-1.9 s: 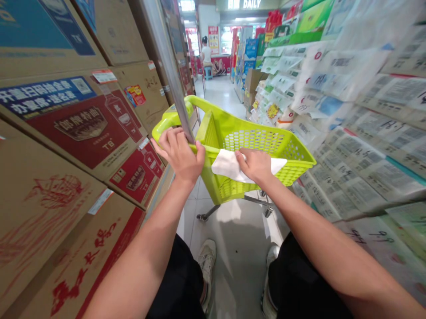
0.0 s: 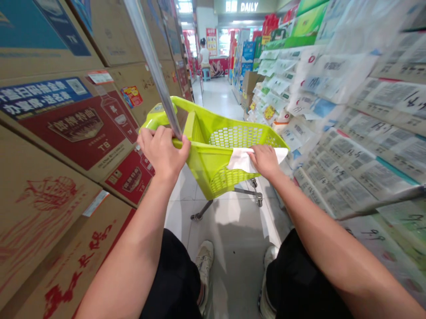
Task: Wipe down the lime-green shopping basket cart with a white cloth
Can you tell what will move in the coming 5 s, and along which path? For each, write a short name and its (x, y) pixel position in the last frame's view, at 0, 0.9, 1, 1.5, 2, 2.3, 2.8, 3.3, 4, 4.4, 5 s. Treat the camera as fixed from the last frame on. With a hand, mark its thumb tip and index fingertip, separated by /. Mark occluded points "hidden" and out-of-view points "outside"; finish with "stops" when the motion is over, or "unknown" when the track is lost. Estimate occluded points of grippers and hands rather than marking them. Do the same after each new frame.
lime-green shopping basket cart: (220, 149) (212, 141) (213, 141) (219, 146) (226, 148) (230, 148) (231, 149) (235, 150) (241, 148) (250, 142) (246, 137)
white cloth: (250, 159) (226, 151) (230, 150) (268, 152) (271, 142) (279, 161) (278, 144) (290, 159) (293, 147) (286, 143) (272, 150)
left hand: (185, 138)/(178, 141) (207, 152)/(199, 124) (215, 152)/(205, 121) (192, 134)/(189, 120) (223, 146)/(221, 131) (205, 137)/(203, 141) (210, 138)/(211, 142) (216, 142)/(216, 146) (233, 144)/(231, 146) (242, 163)/(238, 142) (243, 161)/(240, 141)
right hand: (249, 153)/(250, 151) (211, 165)/(218, 135) (221, 159)/(224, 134) (289, 132)/(270, 132) (311, 126)/(265, 122) (275, 132)/(282, 145) (285, 138)/(281, 142) (288, 131)/(291, 143) (283, 132)/(277, 126) (243, 148)/(240, 148) (263, 146)/(256, 129)

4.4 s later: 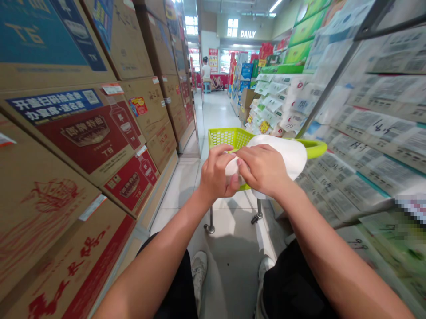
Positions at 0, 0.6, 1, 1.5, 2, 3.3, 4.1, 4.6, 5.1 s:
white cloth: (276, 157) (265, 163) (277, 163) (273, 169) (294, 161) (244, 177) (247, 181) (257, 175) (247, 180)
left hand: (239, 173)/(236, 154) (240, 171)/(238, 154) (238, 178)/(237, 159) (218, 162)/(220, 147) (231, 167)/(224, 161) (227, 169)/(229, 169) (230, 181)/(223, 186) (218, 198)/(216, 190) unknown
right hand: (240, 159)/(237, 160) (257, 159)/(251, 143) (275, 151)/(271, 140) (266, 167)/(272, 177) (298, 152)/(291, 159) (253, 166)/(255, 168) (260, 162)/(261, 166) (254, 163)/(258, 169) (245, 170)/(250, 174)

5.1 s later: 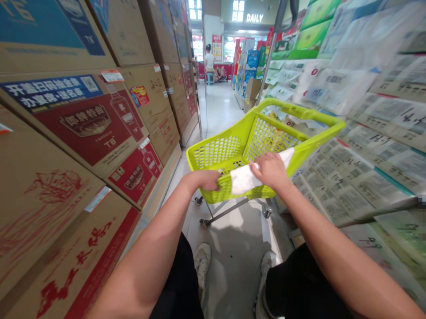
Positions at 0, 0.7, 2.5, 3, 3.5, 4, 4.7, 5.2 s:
lime-green shopping basket cart: (252, 151) (251, 152) hidden (254, 151) (253, 152) (250, 154) (241, 155) (242, 154)
white cloth: (254, 175) (285, 159) (291, 157) (244, 178) (266, 169) (268, 171) (243, 190) (244, 190)
right hand: (253, 164)/(257, 168) (276, 152)/(276, 157) (287, 150)/(287, 149) (234, 183)/(232, 169) (257, 169)/(263, 164) (256, 168)/(263, 169) (231, 205)/(234, 194) (227, 206)/(237, 200)

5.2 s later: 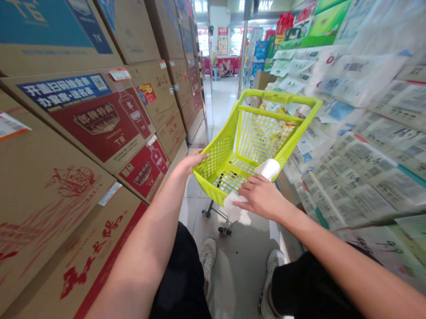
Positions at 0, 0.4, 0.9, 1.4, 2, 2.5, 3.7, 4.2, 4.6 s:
lime-green shopping basket cart: (248, 151) (251, 150) (255, 147) (251, 145) (250, 146) (261, 150) (243, 144) (235, 143) (230, 147)
white cloth: (250, 188) (254, 186) (261, 186) (259, 185) (250, 183) (264, 196) (265, 187) (268, 179) (271, 178)
left hand: (212, 156)/(211, 152) (219, 156)/(219, 154) (227, 167)/(230, 158) (231, 168)/(230, 156) (221, 162)/(219, 153) (237, 172)/(230, 160) (245, 166)/(240, 166) (221, 146)/(220, 135) (228, 153)/(224, 152)
right hand: (232, 204)/(243, 198) (231, 191)/(239, 191) (232, 183)/(238, 181) (233, 185)/(239, 183) (233, 185)/(239, 183) (231, 186)/(236, 184) (247, 180)/(253, 181) (259, 172)/(263, 171) (261, 169)/(267, 170)

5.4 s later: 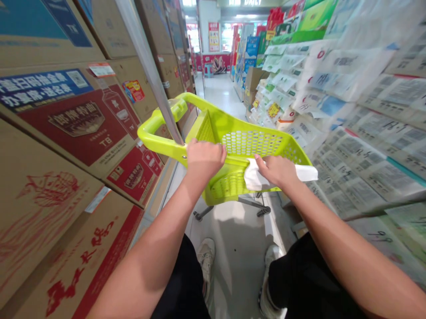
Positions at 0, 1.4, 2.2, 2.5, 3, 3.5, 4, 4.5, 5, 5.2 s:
lime-green shopping basket cart: (226, 149) (233, 148) (237, 147) (237, 146) (233, 145) (232, 146) stops
white cloth: (270, 175) (260, 166) (252, 168) (253, 167) (243, 167) (248, 172) (273, 172) (251, 173) (269, 174) (264, 171)
left hand: (225, 146)/(219, 159) (232, 158)/(235, 149) (233, 155)/(226, 154) (231, 153)/(227, 152) (222, 139)/(220, 138) (232, 150)/(220, 157) (237, 151)/(226, 153) (233, 150)/(226, 152) (236, 147)/(229, 148) (238, 150)/(233, 150)
right hand: (255, 157)/(264, 168) (242, 152)/(237, 159) (243, 156)/(243, 151) (243, 152)/(248, 158) (255, 158)/(259, 161) (237, 158)/(235, 147) (258, 152)/(265, 164) (238, 151)/(240, 160) (256, 154)/(259, 159) (233, 153)/(238, 159)

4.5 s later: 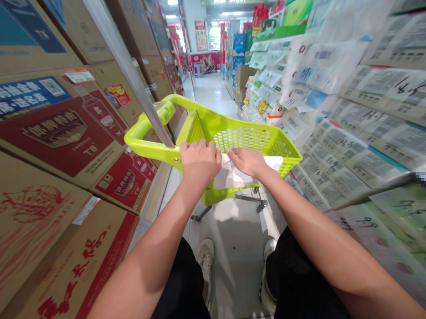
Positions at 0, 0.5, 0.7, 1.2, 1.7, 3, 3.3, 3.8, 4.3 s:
white cloth: (241, 171) (260, 171) (253, 168) (270, 169) (241, 174) (267, 165) (239, 168) (264, 166) (259, 167)
right hand: (226, 150)/(230, 159) (245, 151)/(250, 156) (221, 152)/(228, 158) (258, 150)/(260, 155) (223, 151)/(229, 158) (265, 147)/(270, 154) (224, 156)/(230, 155) (264, 147)/(268, 156) (254, 148)/(259, 157)

